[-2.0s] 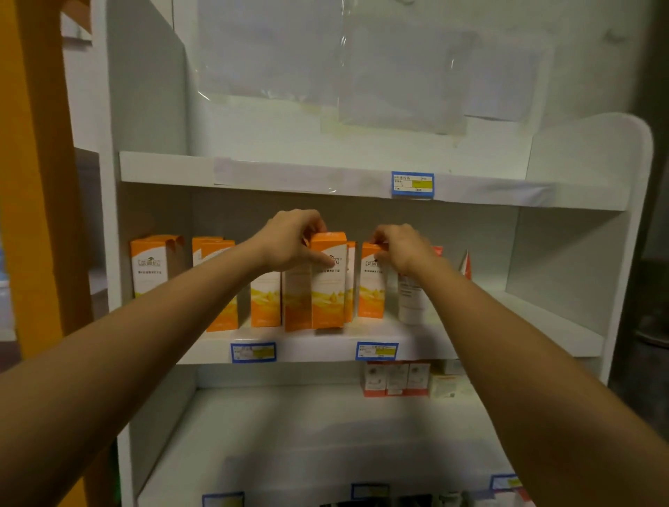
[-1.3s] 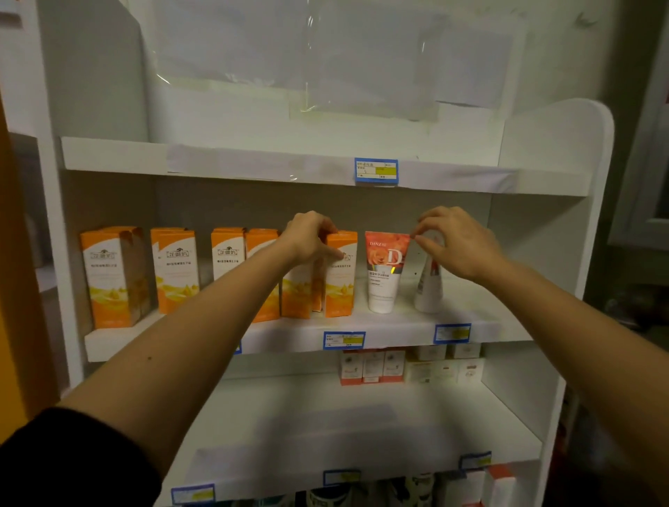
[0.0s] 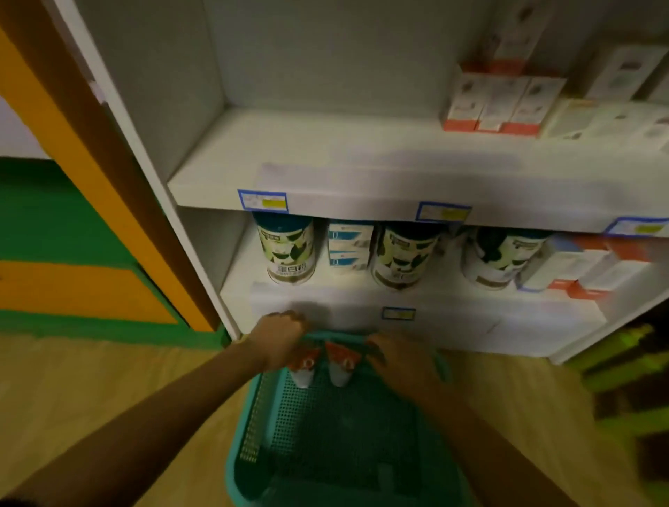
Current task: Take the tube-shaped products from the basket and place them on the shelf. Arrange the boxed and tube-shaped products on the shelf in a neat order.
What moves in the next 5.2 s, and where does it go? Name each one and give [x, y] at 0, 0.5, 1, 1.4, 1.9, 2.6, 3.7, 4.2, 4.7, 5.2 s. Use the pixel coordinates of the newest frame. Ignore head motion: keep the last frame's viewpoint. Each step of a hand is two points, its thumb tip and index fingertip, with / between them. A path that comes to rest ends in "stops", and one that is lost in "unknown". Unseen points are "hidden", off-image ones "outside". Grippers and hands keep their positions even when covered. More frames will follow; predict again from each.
orange and white rose tube: [304, 366] [302, 366] [334, 329] [462, 202] outside outside outside stops
orange and white rose tube: [342, 363] [339, 367] [399, 343] [568, 238] outside outside outside stops
left hand: [310, 346]/[313, 327] [298, 355]/[296, 356] [328, 309]/[335, 307] [513, 121]/[490, 133] unknown
right hand: [366, 350]/[364, 337] [349, 352]/[350, 355] [415, 326]/[418, 327] outside/[666, 171] unknown

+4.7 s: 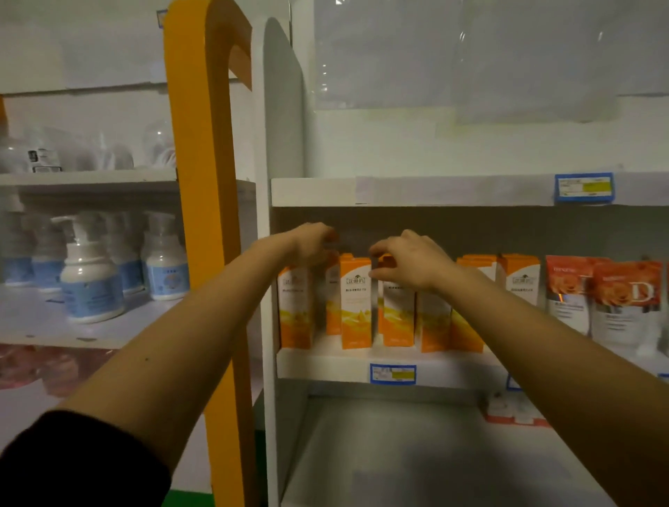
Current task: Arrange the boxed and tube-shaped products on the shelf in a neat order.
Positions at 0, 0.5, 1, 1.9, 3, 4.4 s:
orange and white box: [398, 306] [398, 306] [398, 306] [398, 306] [399, 300] [354, 300]
orange and white box: hidden [375, 300] [375, 300] [375, 300] [364, 279] [349, 253]
orange and white box: [355, 302] [355, 302] [353, 300] [324, 295] [331, 294] [331, 294]
orange and white box: [332, 296] [329, 294] [327, 292] [322, 254] hidden hidden
left hand: [335, 253]/[335, 238] [326, 258]/[330, 256] [327, 258]/[328, 255] [321, 234]/[330, 230] [359, 258]/[357, 241] [347, 231]/[347, 229]
right hand: [365, 269]/[366, 244] [356, 265]/[355, 246] [353, 262]/[359, 252] [325, 259]/[330, 248] [400, 262]/[399, 247] [357, 265]/[356, 250]

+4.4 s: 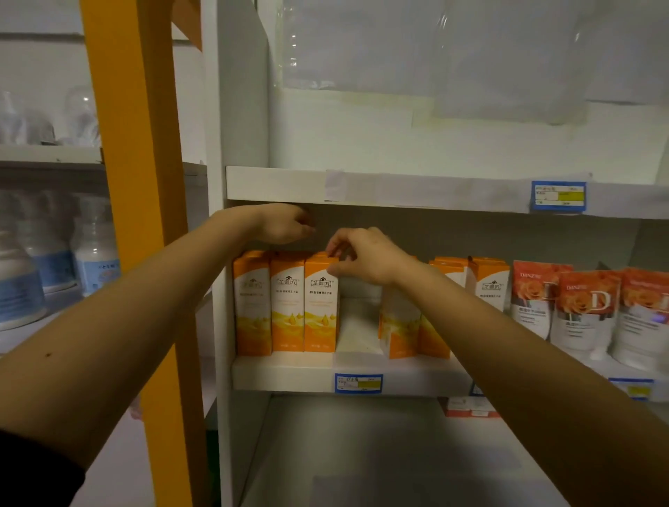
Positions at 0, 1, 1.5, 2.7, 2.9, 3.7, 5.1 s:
orange and white box: [440, 314] [440, 314] [440, 314] [440, 314] [440, 314] [440, 314] [400, 300]
orange and white box: hidden hidden hidden hidden hidden [460, 299] [379, 281]
orange and white box: [402, 318] [402, 318] [408, 308] [355, 304] stops
orange and white box: [384, 314] [386, 294] [356, 292] [349, 255] stops
left hand: [314, 229]/[315, 225] [394, 257]/[394, 251] [355, 252]/[358, 247] [358, 230]/[357, 231] [378, 229]/[376, 229] [453, 261]/[453, 257] [392, 243]/[388, 241]
right hand: [325, 267]/[325, 250] [423, 257]/[417, 248] [404, 270]/[399, 252] [356, 262]/[356, 248] [416, 237]/[399, 233] [479, 255]/[471, 249] [395, 271]/[393, 254]

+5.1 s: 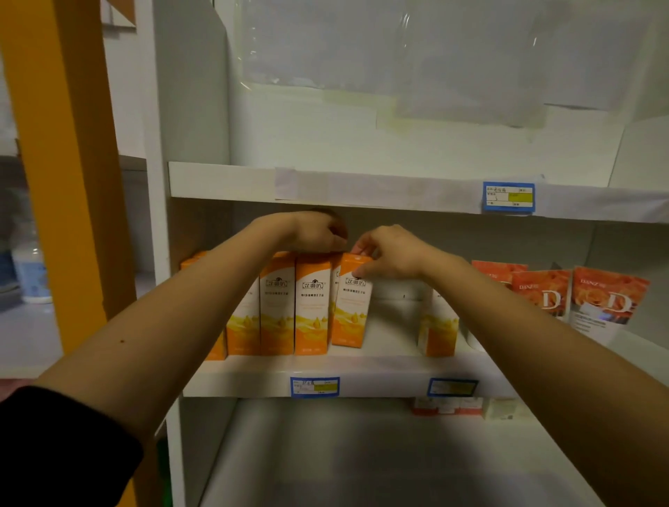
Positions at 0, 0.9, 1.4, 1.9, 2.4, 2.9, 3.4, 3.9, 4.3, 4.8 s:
orange and white box: [442, 322] [442, 322] [442, 322] [442, 308] [436, 308] [386, 304] [384, 304] [375, 313] stops
orange and white box: hidden [425, 305] [429, 298] [395, 286] [378, 296] [369, 275] hidden hidden hidden hidden
orange and white box: [336, 282] hidden hidden hidden hidden hidden [349, 255] hidden hidden hidden
left hand: [349, 244]/[347, 241] [420, 244]/[419, 238] [453, 266]/[443, 261] [398, 250]/[394, 240] [378, 255]/[375, 253] [381, 248]/[376, 248] [327, 229]/[325, 226] [247, 276]/[253, 233] [209, 276]/[233, 253] [207, 277]/[235, 253]
right hand: [351, 272]/[350, 254] [464, 258]/[451, 239] [459, 276]/[450, 254] [441, 273]/[442, 257] [434, 277]/[430, 260] [387, 272]/[384, 259] [376, 273]/[378, 245] [273, 271]/[285, 230] [267, 286]/[276, 258] [265, 284]/[275, 259]

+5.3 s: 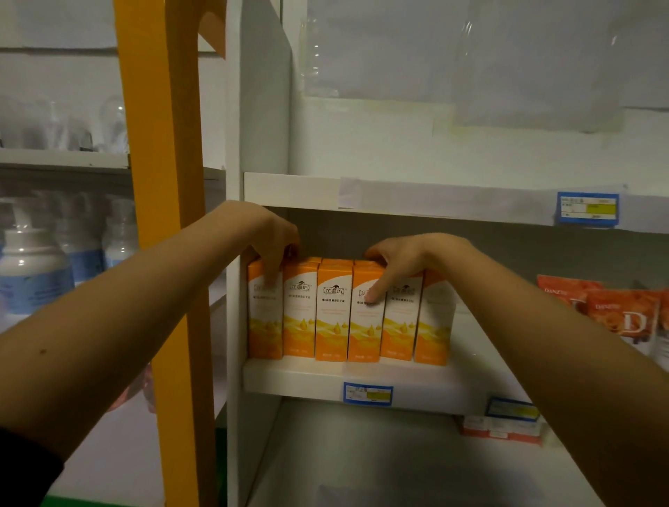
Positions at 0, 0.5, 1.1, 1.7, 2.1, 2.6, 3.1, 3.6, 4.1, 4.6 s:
orange and white box: [434, 320] [434, 320] [434, 320] [434, 320] [434, 320] [438, 317] [441, 320] [450, 307] stops
orange and white rose tube: [622, 319] [622, 319] [622, 319] [622, 319] [622, 319] [622, 319] [622, 319] [622, 319] [622, 319] [637, 342]
orange and white rose tube: [565, 298] [565, 298] [565, 298] [565, 298] [565, 298] [565, 298] [565, 298] [565, 298] [565, 298] [643, 328]
left hand: [268, 281]/[294, 256] [272, 280]/[295, 254] [323, 267]/[326, 238] [373, 286]/[368, 265] [371, 288]/[367, 263] [369, 290]/[368, 264] [369, 288]/[369, 263] [398, 272]/[386, 238] [500, 274]/[497, 248] [562, 279]/[549, 277]
right hand: [366, 301]/[364, 266] [365, 299]/[365, 275] [403, 302]/[404, 268] [398, 297]/[400, 278] [398, 295]/[399, 278] [434, 301]/[425, 270] [433, 299]/[426, 274] [450, 283]/[448, 249] [603, 287]/[589, 249] [636, 293]/[624, 290]

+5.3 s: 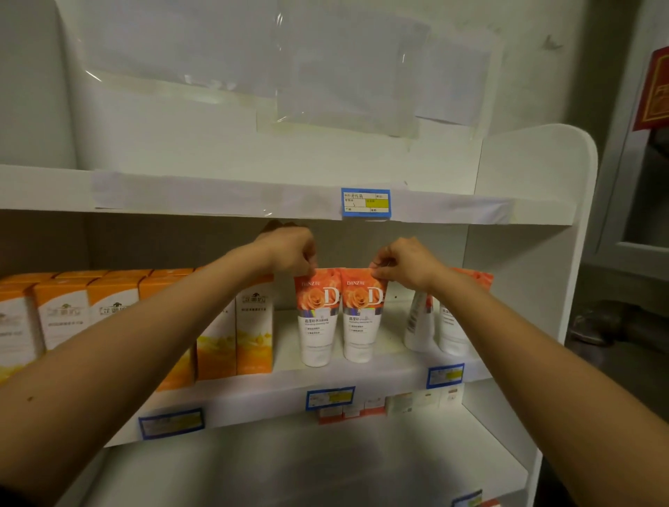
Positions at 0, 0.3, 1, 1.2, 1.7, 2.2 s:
orange and white rose tube: [460, 317] [460, 317] [460, 317] [460, 317] [470, 308] [465, 302]
orange and white rose tube: [317, 317] [317, 317] [336, 295] stops
left hand: [315, 268]/[309, 271] [316, 267]/[311, 268] [394, 265]/[389, 256] [445, 268]/[412, 275] [422, 264]/[414, 268] [413, 264]/[402, 262]
right hand: [371, 268]/[368, 265] [373, 268]/[369, 266] [452, 255]/[445, 248] [468, 267]/[464, 259] [480, 271]/[467, 268] [470, 265]/[461, 262]

